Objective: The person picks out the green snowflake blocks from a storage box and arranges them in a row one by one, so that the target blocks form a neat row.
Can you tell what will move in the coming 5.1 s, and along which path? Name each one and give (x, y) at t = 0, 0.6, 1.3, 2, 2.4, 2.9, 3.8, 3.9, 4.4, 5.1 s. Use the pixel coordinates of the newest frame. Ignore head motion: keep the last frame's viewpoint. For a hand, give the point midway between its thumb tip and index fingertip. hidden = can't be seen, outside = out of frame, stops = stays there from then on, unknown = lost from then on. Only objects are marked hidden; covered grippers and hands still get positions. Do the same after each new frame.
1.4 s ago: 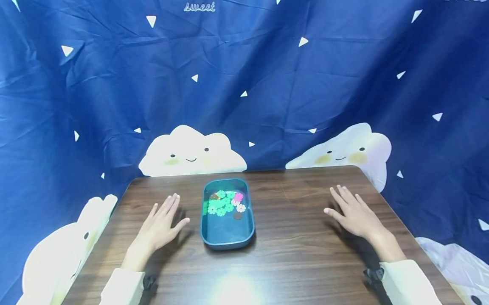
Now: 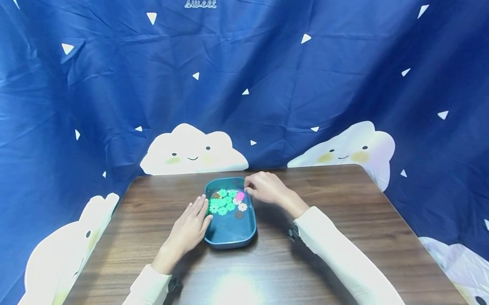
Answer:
green snowflake block: (223, 193) (223, 193) (223, 193) (221, 196) (221, 197) (220, 196) (220, 193) (221, 193) (227, 188) (246, 180)
right hand: (251, 189) (235, 185) (226, 187) (228, 193) (227, 194) (228, 196) (227, 195) (227, 193) (232, 189) (250, 181)

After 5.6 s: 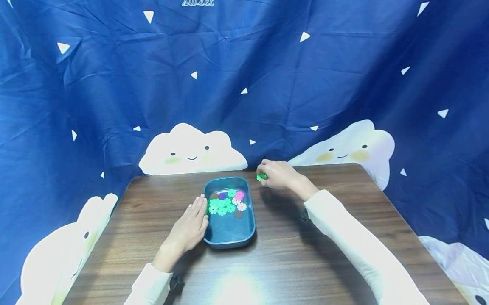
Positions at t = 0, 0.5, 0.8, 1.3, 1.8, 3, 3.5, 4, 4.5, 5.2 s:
green snowflake block: (261, 177) (272, 178) (275, 182) (276, 189) (276, 192) stops
right hand: (266, 179) (277, 179) (280, 182) (281, 190) (281, 192) (277, 186) (257, 180) (236, 182) (230, 186) (232, 189)

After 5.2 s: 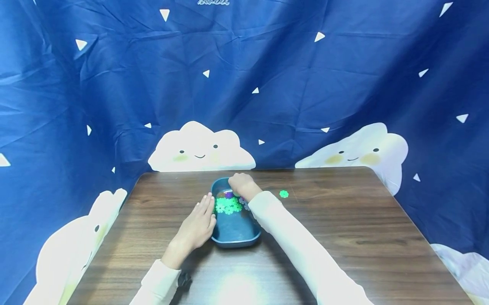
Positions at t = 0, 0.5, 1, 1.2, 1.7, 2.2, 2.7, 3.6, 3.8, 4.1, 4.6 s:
green snowflake block: hidden hidden hidden hidden hidden hidden hidden (245, 182) (252, 181) (263, 179) (282, 181)
right hand: (240, 188) (239, 193) (241, 195) (241, 196) (240, 197) (239, 197) (236, 194) (250, 185) (257, 182) (269, 182) (289, 183)

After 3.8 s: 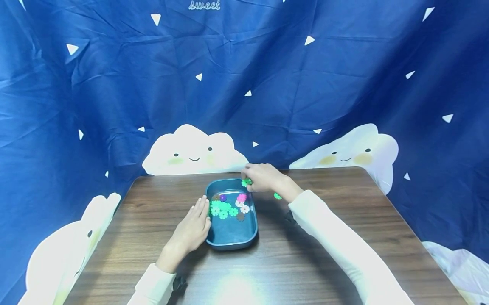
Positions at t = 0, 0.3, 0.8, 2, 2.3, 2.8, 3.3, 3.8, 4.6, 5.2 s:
green snowflake block: (246, 182) (257, 181) (276, 183) (292, 194) stops
right hand: (251, 183) (263, 183) (283, 184) (298, 195) (295, 194) (295, 195) (291, 188) (262, 183) (222, 197) (220, 202)

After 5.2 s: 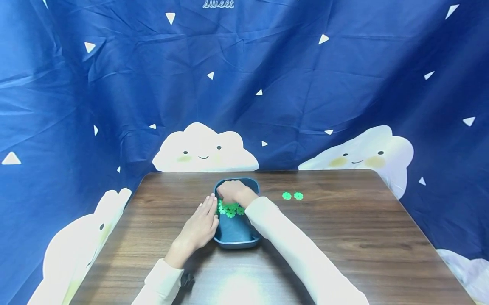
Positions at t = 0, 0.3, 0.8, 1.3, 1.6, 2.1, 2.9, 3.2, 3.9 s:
green snowflake block: hidden hidden hidden hidden hidden hidden (225, 193) (235, 186) (272, 176)
right hand: (228, 201) (227, 208) (226, 204) (226, 203) (225, 204) (225, 202) (230, 194) (239, 188) (276, 177)

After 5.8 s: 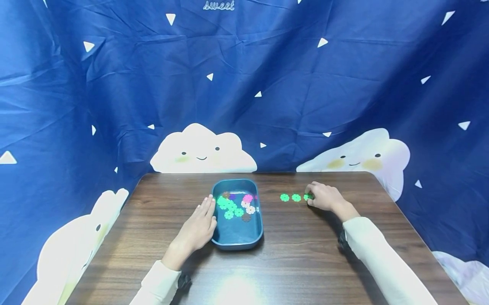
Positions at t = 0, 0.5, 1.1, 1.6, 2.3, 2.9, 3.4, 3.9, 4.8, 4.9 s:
right hand: (313, 198) (313, 197) (294, 189) (268, 189) (238, 195) (228, 196) stops

